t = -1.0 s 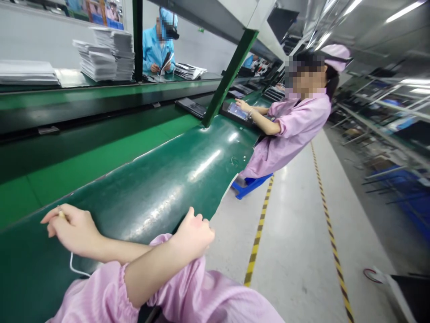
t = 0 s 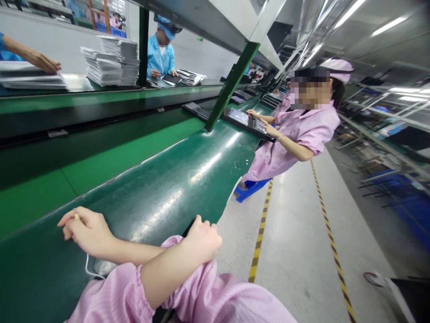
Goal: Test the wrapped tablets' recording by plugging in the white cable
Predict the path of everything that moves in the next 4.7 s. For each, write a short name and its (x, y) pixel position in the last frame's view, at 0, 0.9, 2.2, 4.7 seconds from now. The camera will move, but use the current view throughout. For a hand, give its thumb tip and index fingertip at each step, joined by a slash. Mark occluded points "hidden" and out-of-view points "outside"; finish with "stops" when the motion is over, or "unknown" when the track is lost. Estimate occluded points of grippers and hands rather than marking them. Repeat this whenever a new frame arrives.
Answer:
white earphone cable: (89, 272) (90, 273) (90, 272) (93, 311)
left hand: (214, 246)/(212, 242) (214, 245)/(212, 242) (214, 245)/(211, 241) outside
right hand: (69, 227)/(59, 228) (70, 227)/(60, 228) (70, 226)/(60, 227) (67, 255)/(82, 239)

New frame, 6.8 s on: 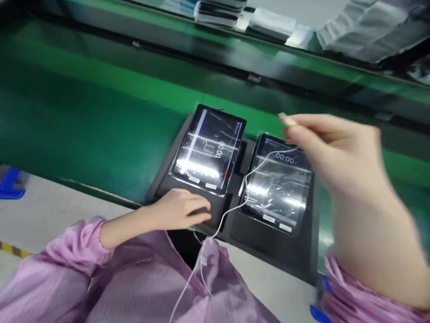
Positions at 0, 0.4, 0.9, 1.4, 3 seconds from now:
white earphone cable: hidden (231, 196) (220, 193) (221, 188) (220, 192)
film-wrapped black tablet: (210, 149) (207, 150) (195, 153) (197, 152) (196, 148)
film-wrapped black tablet: (277, 184) (268, 175) stops
left hand: (208, 214)/(206, 208) (191, 122)/(191, 109) (185, 124)/(181, 108) (184, 122)/(184, 107) (180, 133)/(182, 110)

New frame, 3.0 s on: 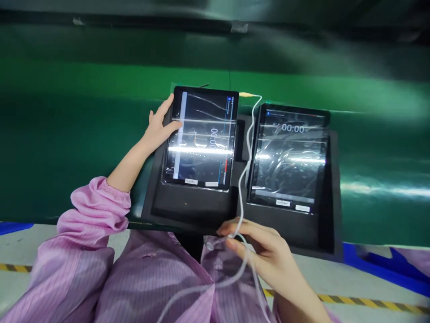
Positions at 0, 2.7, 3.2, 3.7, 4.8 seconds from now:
white earphone cable: (241, 193) (267, 160) (265, 157) (263, 153) (253, 209)
left hand: (180, 123)/(178, 95) (184, 144)/(178, 96) (186, 136)/(179, 95) (184, 131)/(179, 95) unknown
right hand: (224, 241)/(220, 240) (263, 224)/(252, 240) unknown

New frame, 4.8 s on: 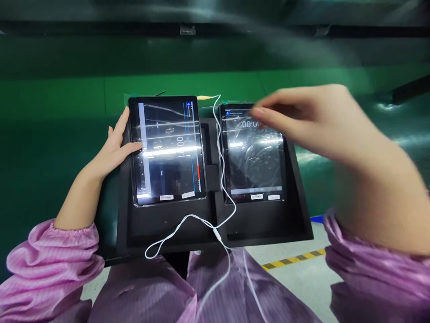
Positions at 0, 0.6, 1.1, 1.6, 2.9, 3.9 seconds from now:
white earphone cable: (227, 218) (232, 213) (230, 213) hidden (261, 175) (265, 184)
film-wrapped black tablet: hidden hidden (167, 152) (171, 150) (226, 129) (226, 129)
film-wrapped black tablet: (253, 153) (253, 153) (253, 153) (253, 153) (265, 150) (267, 145)
right hand: (254, 112)/(254, 120) (198, 102)/(192, 105) (207, 96)/(204, 100) unknown

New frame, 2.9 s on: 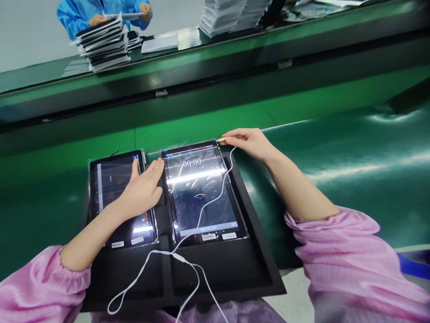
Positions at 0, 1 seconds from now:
white earphone cable: (200, 220) (201, 231)

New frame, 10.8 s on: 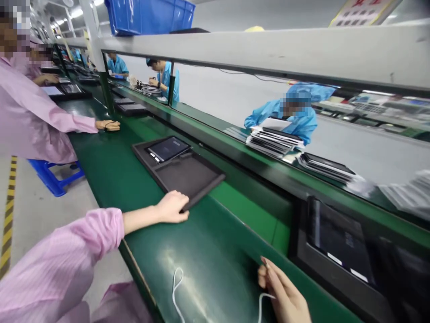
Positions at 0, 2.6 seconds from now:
white earphone cable: (179, 280) outside
black foam tray: (178, 169) outside
film-wrapped black tablet: (167, 149) (217, 265)
left hand: (188, 214)/(184, 208) outside

